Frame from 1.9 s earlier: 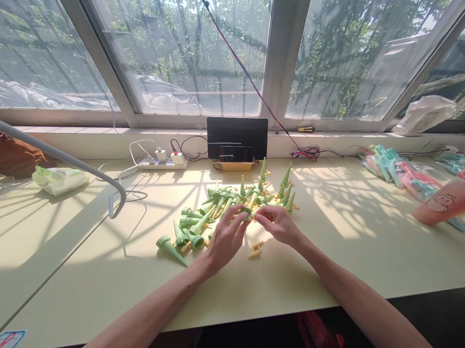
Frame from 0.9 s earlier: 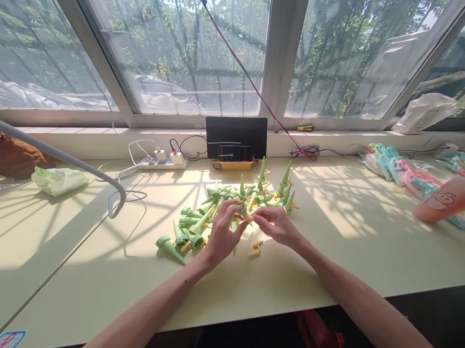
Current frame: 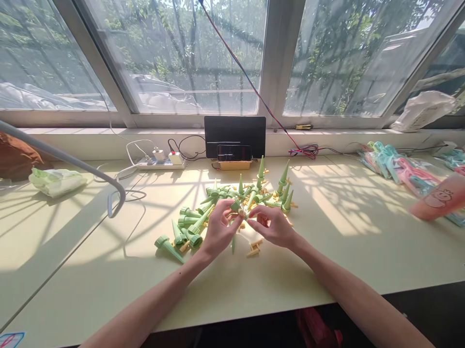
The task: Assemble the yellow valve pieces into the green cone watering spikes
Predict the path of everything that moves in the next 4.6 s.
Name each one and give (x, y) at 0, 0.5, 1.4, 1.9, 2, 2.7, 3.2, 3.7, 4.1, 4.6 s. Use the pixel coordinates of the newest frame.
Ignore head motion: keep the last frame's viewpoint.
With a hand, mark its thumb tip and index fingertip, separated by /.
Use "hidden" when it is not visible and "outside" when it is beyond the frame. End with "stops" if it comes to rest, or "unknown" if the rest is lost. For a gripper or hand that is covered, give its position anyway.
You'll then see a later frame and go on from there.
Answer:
left hand: (245, 214)/(241, 206) (242, 214)/(239, 204) (247, 221)/(245, 212) (248, 220)/(242, 213) (247, 219)/(242, 214) (245, 219)/(243, 216) (245, 219)/(244, 216) (244, 219)/(244, 217) (244, 219)/(244, 217) (246, 220)/(246, 211)

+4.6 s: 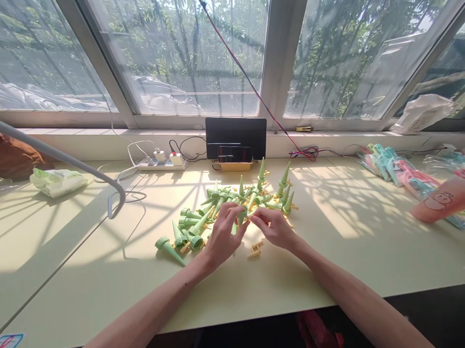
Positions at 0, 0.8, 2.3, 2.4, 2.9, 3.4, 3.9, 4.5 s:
green cone watering spike: (242, 217) (251, 215) (255, 214) (255, 214) stops
green cone watering spike: (234, 233) (234, 233) (234, 233) (234, 233) (234, 233) (247, 230) (245, 232) hidden
left hand: (247, 221)/(246, 212) (249, 224)/(252, 211) (243, 219)/(246, 213) (242, 217)/(245, 213) (239, 215)/(244, 207) (248, 230)/(256, 230) (241, 229)/(246, 232) (253, 230)/(255, 235)
right hand: (253, 217)/(254, 226) (253, 217)/(253, 213) (262, 206)/(264, 216) (263, 204)/(265, 213) (267, 204)/(269, 215) (265, 201)/(270, 209) (265, 202)/(267, 207) (262, 214)/(262, 210)

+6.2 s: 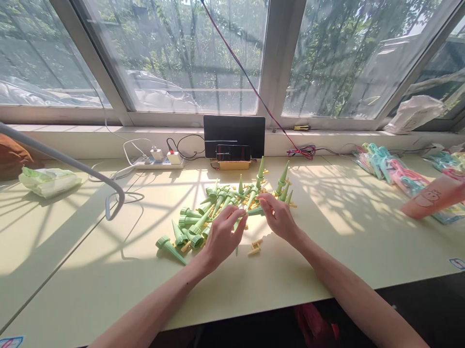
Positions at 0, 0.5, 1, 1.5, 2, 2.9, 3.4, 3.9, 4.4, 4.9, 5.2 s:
green cone watering spike: (254, 211) (252, 219) (249, 231) (244, 223) stops
small yellow valve piece: hidden hidden hidden hidden hidden hidden (281, 215) (275, 203) (255, 208) (250, 211) (250, 211)
left hand: (245, 219)/(248, 216) (250, 220)/(250, 218) (254, 220)/(252, 211) (249, 213)/(248, 198) (246, 211)/(246, 203) (244, 210)/(244, 205) stops
right hand: (262, 201)/(257, 203) (259, 208)/(252, 206) (257, 211)/(249, 210) (266, 200)/(258, 200) (275, 203)/(277, 210) (289, 219)/(289, 223) (287, 219)/(285, 221) (279, 207)/(279, 212) (259, 209)/(259, 209) (254, 213)/(254, 212) (254, 212)/(253, 211)

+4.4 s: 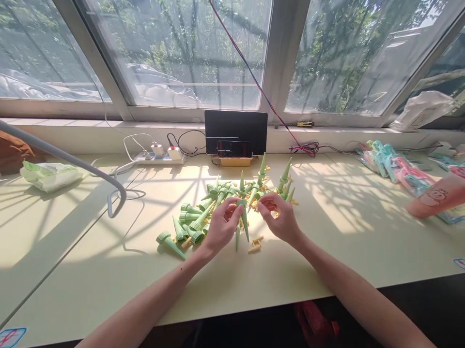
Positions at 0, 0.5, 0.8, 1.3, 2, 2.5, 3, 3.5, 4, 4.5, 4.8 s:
small yellow valve piece: (256, 205) (251, 208) (251, 208) (250, 208) (249, 208) (249, 209) (249, 209) (247, 205) stops
right hand: (260, 206)/(260, 206) (255, 210)/(255, 209) (255, 209)/(255, 208) (254, 210)/(253, 208) (254, 210)/(253, 209) (255, 210)/(253, 210) (255, 210)/(252, 211) (254, 210)/(249, 204) (253, 211)/(249, 207) stops

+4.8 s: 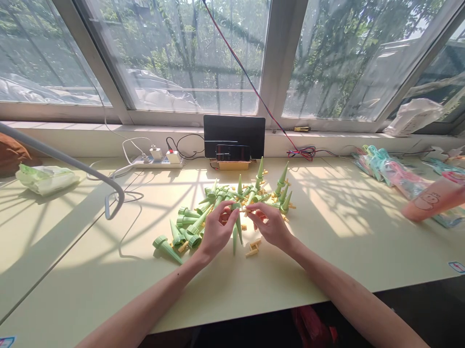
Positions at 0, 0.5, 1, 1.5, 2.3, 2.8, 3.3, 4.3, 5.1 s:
right hand: (249, 214)/(246, 212) (249, 214)/(246, 214) (249, 214)/(247, 214) (249, 216)/(247, 216) (246, 219)/(246, 217) (248, 217)/(250, 222) (247, 216)/(247, 208) stops

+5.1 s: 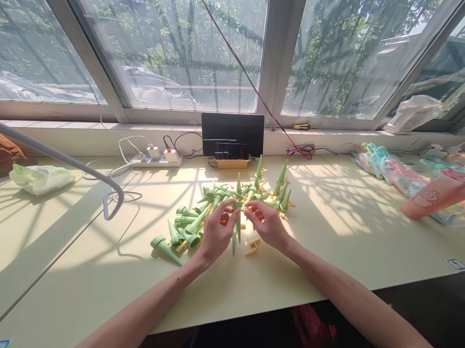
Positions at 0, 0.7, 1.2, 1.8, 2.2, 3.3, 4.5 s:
green cone watering spike: (238, 218) (240, 216) (241, 210) (250, 201) (240, 214) (242, 207) (243, 211)
small yellow valve piece: (244, 209) (248, 208) (249, 210) (257, 205) (247, 211) (250, 208) (251, 208)
left hand: (239, 212)/(238, 204) (243, 211)/(240, 204) (242, 214)/(241, 203) (235, 206)/(236, 216) (239, 209)/(235, 225) (235, 206)/(236, 217) (244, 218)/(242, 216)
right hand: (246, 212)/(245, 209) (250, 209)/(248, 213) (251, 209)/(251, 218) (258, 204)/(256, 209) (250, 213)/(247, 214) (253, 207)/(251, 211) (252, 209)/(252, 217)

